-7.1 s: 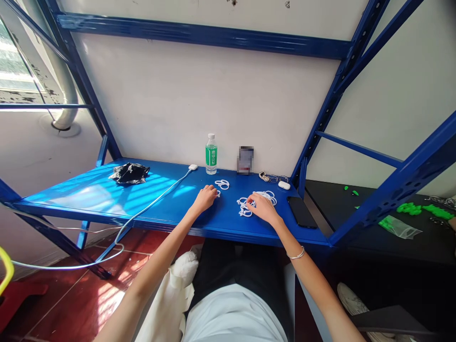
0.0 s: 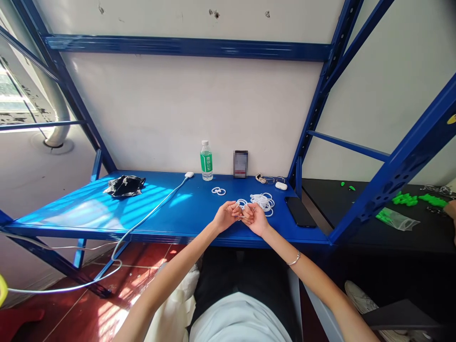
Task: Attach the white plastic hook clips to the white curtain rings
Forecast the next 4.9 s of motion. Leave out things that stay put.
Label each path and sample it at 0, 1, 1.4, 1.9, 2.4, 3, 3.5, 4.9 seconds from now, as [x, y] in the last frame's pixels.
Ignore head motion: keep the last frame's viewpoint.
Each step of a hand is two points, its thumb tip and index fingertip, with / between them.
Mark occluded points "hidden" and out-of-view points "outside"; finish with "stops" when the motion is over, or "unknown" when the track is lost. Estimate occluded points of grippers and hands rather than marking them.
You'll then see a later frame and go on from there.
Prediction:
white curtain ring: [216, 190] [215, 191] [241, 206] [241, 207] [243, 211] [242, 215] hidden hidden
white curtain ring: [221, 192] [221, 192] [221, 192] [221, 192] [221, 192] [221, 192] [221, 200] [244, 218]
left hand: [236, 201]/[234, 212] [216, 196]/[220, 194] [242, 209]/[242, 209] [241, 208]/[240, 209] [239, 209]/[241, 213] [232, 206]/[234, 198] [224, 204]/[225, 202] [244, 208]/[234, 219]
right hand: [247, 203]/[252, 214] [247, 212]/[244, 210] [245, 211]/[243, 206] [245, 215]/[244, 221] [252, 213]/[256, 221] [245, 211]/[244, 216] [248, 212]/[247, 213] [247, 213]/[248, 220]

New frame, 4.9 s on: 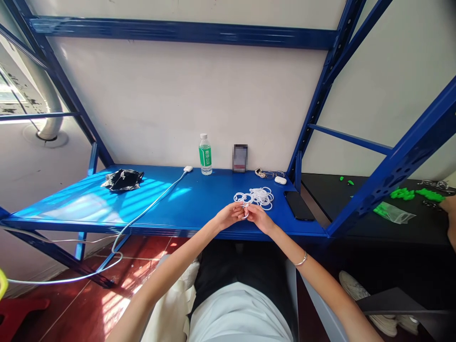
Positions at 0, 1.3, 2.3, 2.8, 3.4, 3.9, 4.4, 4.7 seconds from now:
left hand: [244, 201]/[233, 212] [230, 196]/[234, 198] [229, 201]/[233, 201] [231, 200]/[235, 200] [248, 211]/[247, 192] [249, 210]/[247, 200] [247, 206]/[247, 215] [243, 200]/[247, 213]
right hand: [247, 206]/[247, 213] [252, 204]/[249, 205] [261, 197]/[259, 198] [263, 196]/[260, 195] [249, 204]/[246, 204] stops

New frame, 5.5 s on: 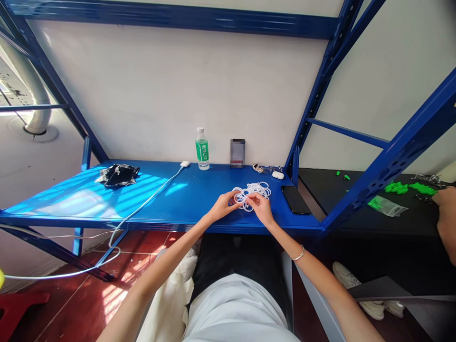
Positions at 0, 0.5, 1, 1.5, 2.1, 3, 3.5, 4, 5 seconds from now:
white curtain ring: [240, 198] [239, 200] [239, 200] [238, 197] [209, 188] stops
white curtain ring: hidden hidden hidden hidden hidden [242, 196] [244, 196] [241, 194] [232, 189]
left hand: [244, 203]/[243, 192] [245, 206]/[240, 198] [246, 208]/[239, 202] [242, 203]/[239, 193] [211, 190]/[207, 183] [241, 202]/[243, 195] [244, 205]/[243, 206] [241, 196]/[239, 200] [234, 188]/[234, 191]
right hand: [247, 199]/[246, 198] [246, 199]/[244, 198] [247, 199]/[247, 202] [247, 199]/[245, 197] [245, 204]/[242, 198] [248, 199]/[247, 193] [250, 198]/[250, 190] [248, 201]/[247, 187] [246, 202]/[246, 202]

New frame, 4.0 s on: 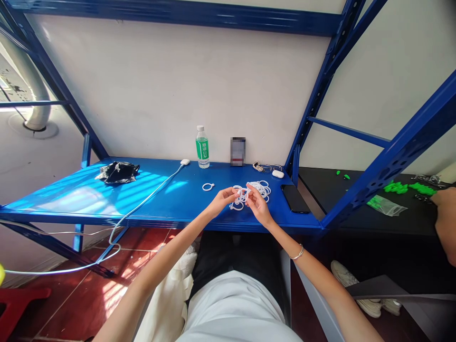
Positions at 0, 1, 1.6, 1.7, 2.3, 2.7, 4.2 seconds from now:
white curtain ring: [241, 192] [231, 188] [240, 195] [240, 195] [239, 195] [241, 195] [225, 185]
left hand: [240, 194]/[238, 198] [233, 186]/[234, 189] [241, 199]/[244, 189] [242, 199]/[245, 192] [239, 191]/[240, 196] [244, 201]/[243, 189] [228, 189]/[223, 184]
right hand: [248, 199]/[247, 185] [246, 200]/[246, 200] [249, 195]/[249, 192] [248, 195]/[247, 192] stops

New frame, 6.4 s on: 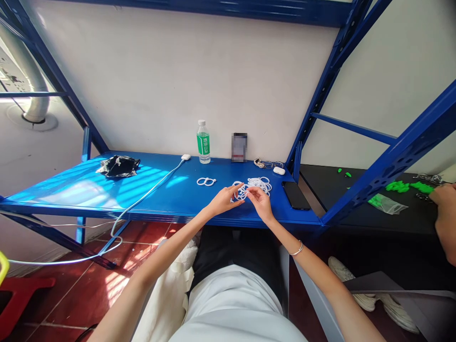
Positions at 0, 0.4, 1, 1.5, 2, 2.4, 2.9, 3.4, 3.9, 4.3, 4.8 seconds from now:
white curtain ring: [241, 192] [241, 192] [241, 193] [242, 194] [241, 194] [213, 181] stops
white curtain ring: hidden hidden hidden hidden hidden [237, 200] [240, 196] stops
left hand: [244, 201]/[246, 184] [245, 199]/[245, 186] [246, 201]/[246, 188] [247, 201]/[246, 189] [244, 199]/[244, 188] [216, 184]/[214, 176] [223, 185]/[221, 178] [245, 199]/[244, 186] [243, 198]/[243, 185] [245, 200]/[244, 188] [246, 201]/[245, 190]
right hand: [248, 193]/[247, 191] [248, 193]/[247, 190] [248, 194]/[248, 194] [249, 194]/[249, 197] [248, 193]/[247, 192] [239, 204]/[237, 201] [243, 196]/[243, 198] [246, 195]/[245, 195] [248, 193]/[247, 189] [249, 193]/[249, 191] [250, 193]/[248, 193]

